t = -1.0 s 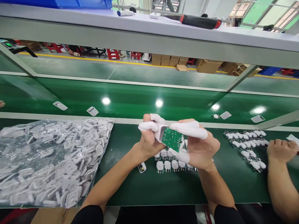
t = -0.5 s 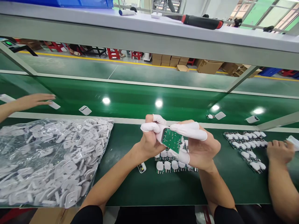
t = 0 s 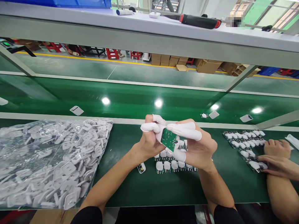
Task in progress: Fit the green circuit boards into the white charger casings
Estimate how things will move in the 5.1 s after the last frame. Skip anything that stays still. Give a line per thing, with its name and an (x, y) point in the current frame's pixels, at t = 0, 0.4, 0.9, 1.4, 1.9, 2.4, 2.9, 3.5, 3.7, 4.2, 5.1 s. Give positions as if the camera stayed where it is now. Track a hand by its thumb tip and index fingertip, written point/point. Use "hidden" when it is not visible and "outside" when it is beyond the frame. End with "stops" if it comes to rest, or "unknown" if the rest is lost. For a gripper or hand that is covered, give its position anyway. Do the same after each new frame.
white charger casing: (162, 133) (164, 130) (166, 131) hidden (137, 109) (133, 113) (125, 113) (104, 115) stops
green circuit board: (169, 139) (164, 130) (166, 125) hidden hidden hidden hidden hidden hidden hidden hidden
white charger casing: (214, 114) (214, 114) (214, 114) (214, 114) (214, 114) (214, 114) (182, 113) (171, 113) (167, 113) (156, 117) (161, 121)
green circuit board: (204, 116) (204, 116) (204, 116) (204, 116) (204, 116) (204, 116) (170, 115) (173, 109) (170, 110) (163, 112) (183, 111)
left hand: (175, 143)/(155, 132) (178, 138)/(159, 126) (172, 139)/(168, 124) (149, 104)/(151, 107) (144, 103)/(142, 106) (138, 113)/(131, 109) (133, 109)/(130, 110) (132, 109)/(130, 110) (135, 109)/(133, 109) (163, 121)/(161, 115) (167, 126)/(156, 118)
right hand: (167, 148)/(175, 130) (163, 145)/(172, 118) (172, 132)/(167, 121) (174, 136)/(189, 112) (177, 133)/(188, 117) (206, 110)/(205, 106) (164, 114)/(167, 111) (173, 112)/(173, 109) (168, 112)/(169, 108) (162, 110)/(160, 104) (178, 117)/(182, 101)

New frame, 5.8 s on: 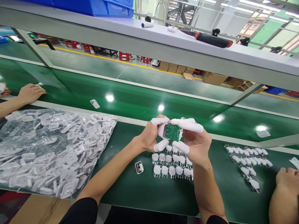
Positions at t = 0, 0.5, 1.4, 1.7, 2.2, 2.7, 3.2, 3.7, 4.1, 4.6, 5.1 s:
white charger casing: (163, 130) (163, 130) (164, 131) (165, 131) (175, 130) (174, 126) (187, 130) (187, 133) (208, 144) (151, 117) (146, 114)
green circuit board: (173, 132) (171, 134) (170, 134) (168, 132) (173, 128) (172, 122) (173, 126) (174, 131) (174, 135) (150, 117) hidden
left hand: (167, 142)/(168, 123) (167, 143)/(169, 123) (168, 149)/(170, 123) (167, 146)/(169, 125) (172, 138)/(177, 126) (171, 133)/(171, 119) (170, 135)/(170, 119) (169, 140)/(168, 121) (172, 151)/(175, 135) (153, 119)/(152, 118) (147, 114)/(141, 106)
right hand: (170, 145)/(182, 126) (169, 148)/(180, 129) (168, 146)/(177, 127) (166, 142)/(173, 125) (170, 132)/(176, 119) (171, 131)/(174, 124) (166, 130)/(167, 123) (166, 130)/(166, 126) (170, 134)/(186, 120) (170, 140)/(165, 135) (154, 146)/(154, 140)

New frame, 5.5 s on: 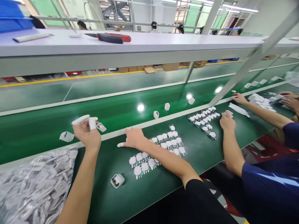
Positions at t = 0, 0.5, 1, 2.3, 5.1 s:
left hand: (95, 119)/(87, 118) (108, 123)/(105, 118) (93, 144)/(93, 143) (79, 164)/(69, 166) unknown
right hand: (121, 144)/(128, 133) (115, 131)/(115, 127) (108, 144)/(107, 144) (122, 141)/(122, 138) unknown

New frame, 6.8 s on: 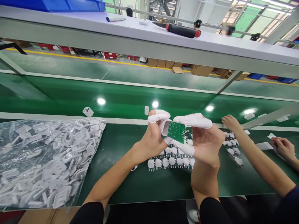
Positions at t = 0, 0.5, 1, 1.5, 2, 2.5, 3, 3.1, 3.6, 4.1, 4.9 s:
white charger casing: (165, 128) (161, 127) (163, 128) (161, 125) (155, 133) (155, 130) hidden hidden (124, 110) (100, 114) (100, 114)
green circuit board: (178, 132) (172, 132) (171, 132) (165, 124) (166, 122) (165, 120) hidden hidden hidden hidden hidden
white charger casing: (147, 110) (147, 110) (147, 110) (147, 110) (147, 110) (147, 110) (147, 110) (147, 110) (147, 110) (147, 110) (85, 92)
left hand: (179, 138)/(167, 120) (180, 140)/(167, 118) (179, 141)/(169, 119) (175, 131)/(164, 118) (164, 133)/(163, 114) (165, 132)/(161, 114) (153, 110)/(155, 107) (144, 99)/(148, 102) (139, 105)/(134, 107) (109, 100)/(103, 98) (98, 88)/(90, 88)
right hand: (221, 111)/(227, 120) (166, 141)/(174, 127) (168, 141)/(177, 122) (165, 140)/(170, 116) (162, 131)/(165, 118) (160, 131)/(166, 125) (159, 133)/(176, 117) (163, 133)/(179, 115) (166, 132)/(175, 119) (169, 126)/(176, 116) (154, 141)/(156, 136)

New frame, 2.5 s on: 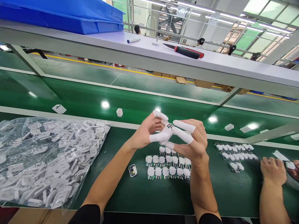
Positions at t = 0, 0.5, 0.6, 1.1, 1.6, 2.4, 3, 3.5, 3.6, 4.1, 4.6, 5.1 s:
white charger casing: (167, 133) hidden hidden (134, 115) (113, 117) stops
white charger casing: (120, 113) (120, 113) (120, 113) (120, 113) (120, 113) (102, 97) (129, 111) (143, 116) (144, 118) (147, 133) stops
green circuit board: (162, 150) (162, 150) (162, 150) (162, 150) (162, 150) (157, 150) (152, 142) (149, 135) (155, 129) (164, 134) (156, 137) (153, 137)
left hand: (169, 138)/(166, 121) (159, 117)/(160, 114) (151, 106)/(154, 109) (144, 111)/(139, 113) (116, 104)/(111, 102) (110, 93)/(102, 93) (143, 111)/(136, 105) (147, 123)/(149, 113) (148, 126)/(151, 115) (160, 133)/(145, 129) (164, 142)/(152, 126) (164, 141)/(152, 126)
right hand: (163, 138)/(171, 132) (163, 139)/(180, 124) (166, 139)/(183, 123) (169, 138)/(179, 126) (172, 133)/(180, 124) (155, 148)/(158, 143) (151, 149)/(153, 145) (148, 140)/(150, 136) (152, 132)/(152, 127) (166, 144)/(171, 126) (154, 147)/(162, 130) (153, 145)/(159, 130)

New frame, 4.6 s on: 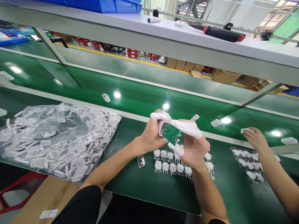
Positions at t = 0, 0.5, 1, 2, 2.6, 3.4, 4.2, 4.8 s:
white charger casing: (163, 129) (162, 129) (163, 129) (175, 124) (147, 107) (134, 105) (110, 105) (110, 105)
white charger casing: (195, 118) (195, 118) (195, 118) (195, 118) (195, 118) (195, 118) (141, 105) (144, 106)
green circuit board: (157, 154) (157, 154) (157, 154) (157, 154) (157, 154) (157, 154) (157, 154) (152, 130)
left hand: (178, 140)/(167, 121) (178, 139)/(166, 121) (178, 139)/(168, 121) (172, 117)/(174, 114) (148, 103)/(146, 104) (147, 111)/(146, 106) (142, 95)/(142, 98) (152, 100)/(147, 97)
right hand: (166, 144)/(179, 127) (166, 142)/(176, 127) (166, 139)/(172, 124) (171, 130)/(178, 116) (187, 118)/(189, 105) (190, 114)/(187, 108) (164, 152)/(159, 151) (149, 135)/(155, 130)

